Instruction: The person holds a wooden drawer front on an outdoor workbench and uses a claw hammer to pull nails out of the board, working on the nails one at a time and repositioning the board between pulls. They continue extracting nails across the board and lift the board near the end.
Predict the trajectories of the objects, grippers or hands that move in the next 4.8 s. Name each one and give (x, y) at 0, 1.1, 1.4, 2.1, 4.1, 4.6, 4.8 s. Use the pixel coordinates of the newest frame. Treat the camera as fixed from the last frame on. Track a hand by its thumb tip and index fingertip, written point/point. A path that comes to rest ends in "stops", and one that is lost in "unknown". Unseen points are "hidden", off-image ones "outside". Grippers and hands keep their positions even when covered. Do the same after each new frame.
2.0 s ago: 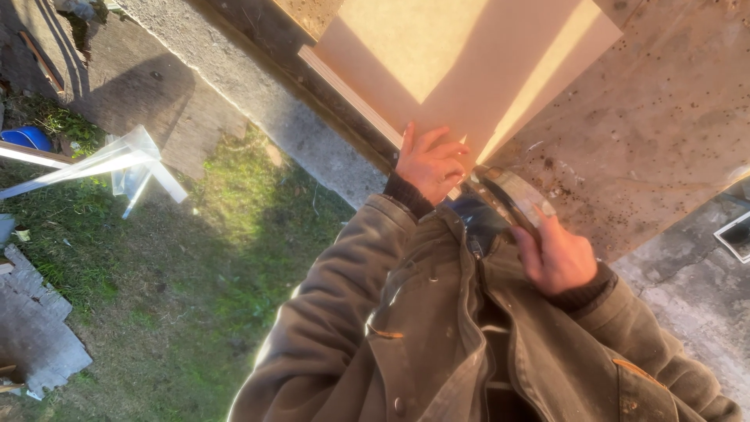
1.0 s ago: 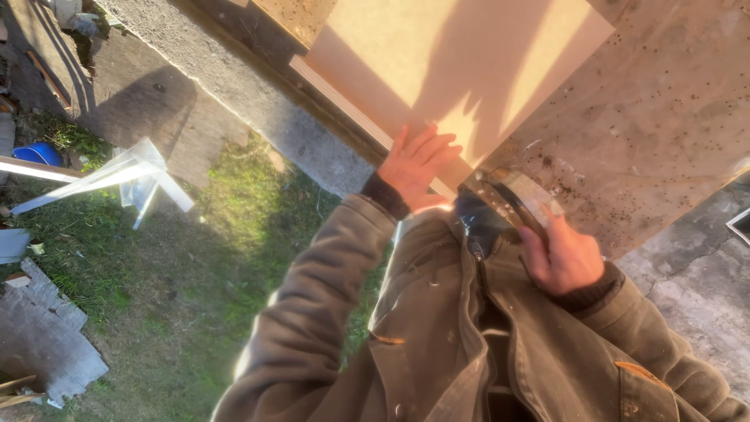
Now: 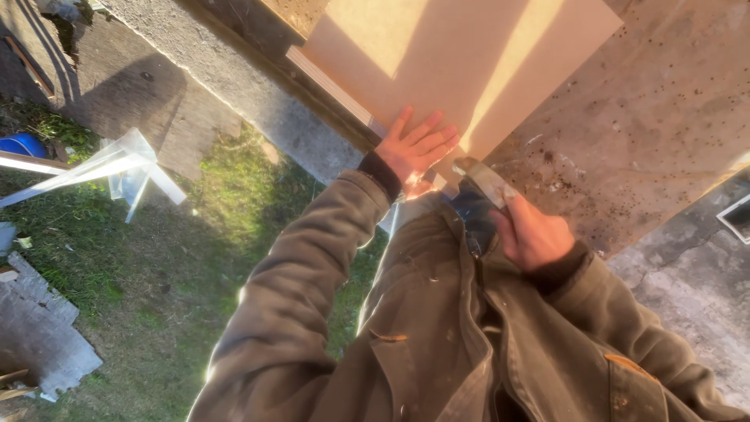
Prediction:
claw hammer with wooden handle: (498, 196) (485, 211) (486, 213) (499, 202) hidden hidden hidden
wooden drawer with side rails: (457, 64) (477, 68) (481, 66) (479, 46) (511, 98) stops
left hand: (431, 190)/(457, 140) (434, 194)/(461, 146) (438, 193)/(465, 145) (441, 202)/(464, 150) outside outside outside
right hand: (500, 226)/(512, 213) (504, 231)/(501, 203) (505, 230)/(502, 206) (504, 223)/(508, 193) unknown

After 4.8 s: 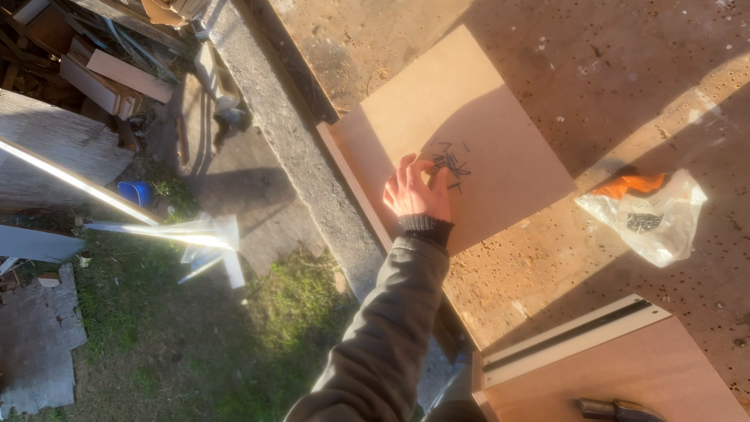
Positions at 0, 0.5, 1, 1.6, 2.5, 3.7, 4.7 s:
claw hammer with wooden handle: hidden (626, 409) outside outside outside outside outside
wooden drawer with side rails: (609, 373) (609, 373) (609, 373) (609, 373) (608, 358) (631, 349) (630, 358)
small metal nail: hidden (423, 213) outside outside outside outside hidden
left hand: (444, 173)/(431, 171) (440, 211)/(437, 206) outside/(491, 421) outside outside outside outside

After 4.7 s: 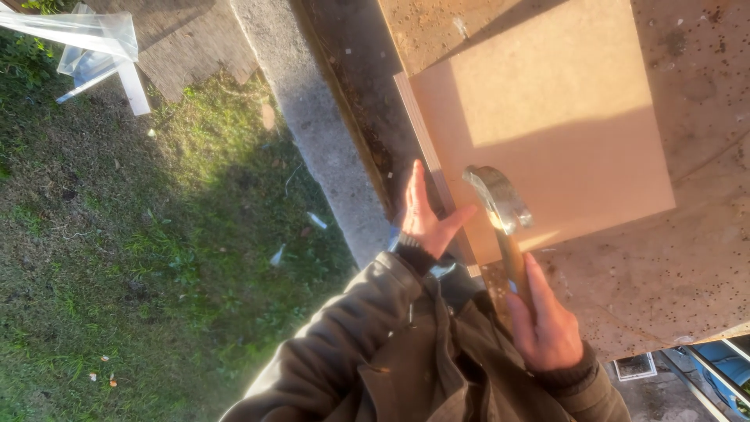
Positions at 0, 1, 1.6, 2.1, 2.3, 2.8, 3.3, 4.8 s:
claw hammer with wooden handle: (509, 244) (537, 266) (504, 223) (530, 241) (497, 230) (500, 225) (501, 218) (536, 207)
wooden drawer with side rails: (539, 135) (549, 124) (554, 123) (558, 126) (559, 126) (571, 125) (571, 119) (505, 186)
left hand: (472, 210)/(417, 160) (475, 203)/(426, 155) (477, 203)/(427, 156) (477, 202)/(428, 157) (477, 202)/(430, 157) (477, 200)/(429, 157) (474, 199)/(427, 158) (443, 160)/(428, 167)
right hand: (514, 298)/(533, 255) (523, 307)/(546, 280) (503, 279)/(523, 242) (515, 289)/(540, 256) (504, 283)/(525, 250) (500, 277)/(517, 240) (505, 274)/(519, 236) (511, 230)/(513, 229)

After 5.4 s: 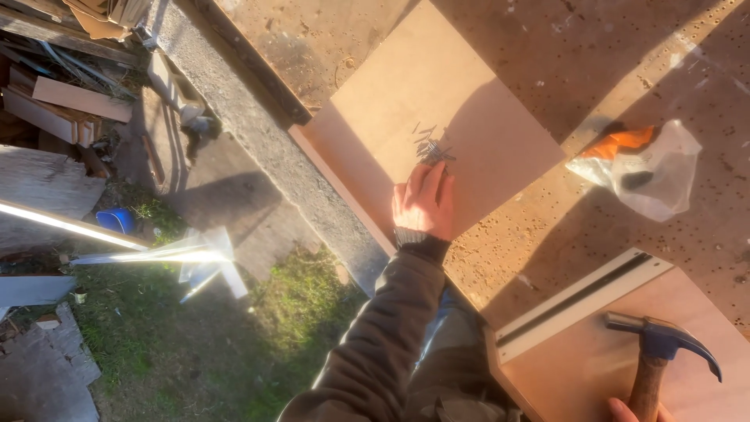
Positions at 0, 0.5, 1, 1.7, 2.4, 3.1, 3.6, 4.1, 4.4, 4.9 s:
claw hammer with wooden handle: (642, 403) (628, 363) (592, 364) outside (652, 400) (695, 335) (672, 328) (685, 377) (693, 415) outside
wooden drawer with side rails: (627, 358) (627, 358) (627, 358) (561, 357) (561, 357) (573, 348) (571, 355) (545, 350) (553, 342) (485, 273)
small metal nail: hidden hidden (427, 145) (524, 195) (630, 250) (649, 245) (642, 244) (619, 240) hidden hidden
left hand: (450, 180)/(441, 166) (442, 175)/(438, 160) (434, 161)/(436, 156) (609, 250)/(616, 242) (625, 253)/(635, 247) (636, 248)/(646, 240) (631, 248)/(640, 240) (619, 257)/(623, 227) (662, 270)/(639, 219) (629, 245)/(602, 196)

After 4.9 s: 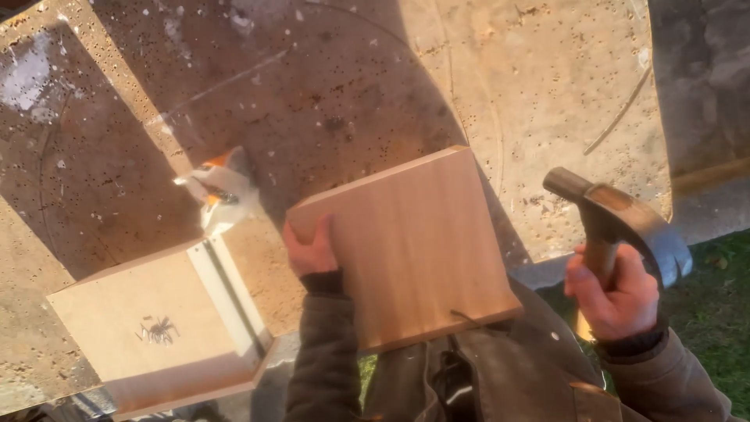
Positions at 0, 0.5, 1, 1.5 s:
claw hammer with wooden handle: (601, 246) (563, 220) (558, 225) (611, 231)
wooden drawer with side rails: (404, 246) (425, 237) stops
left hand: (327, 215)/(292, 212) (332, 208)/(308, 203) (335, 208)/(312, 204) (333, 206)/(313, 198)
right hand: (572, 268)/(581, 255) (558, 219)/(549, 232) (552, 224)/(545, 236) (604, 225)/(594, 237)

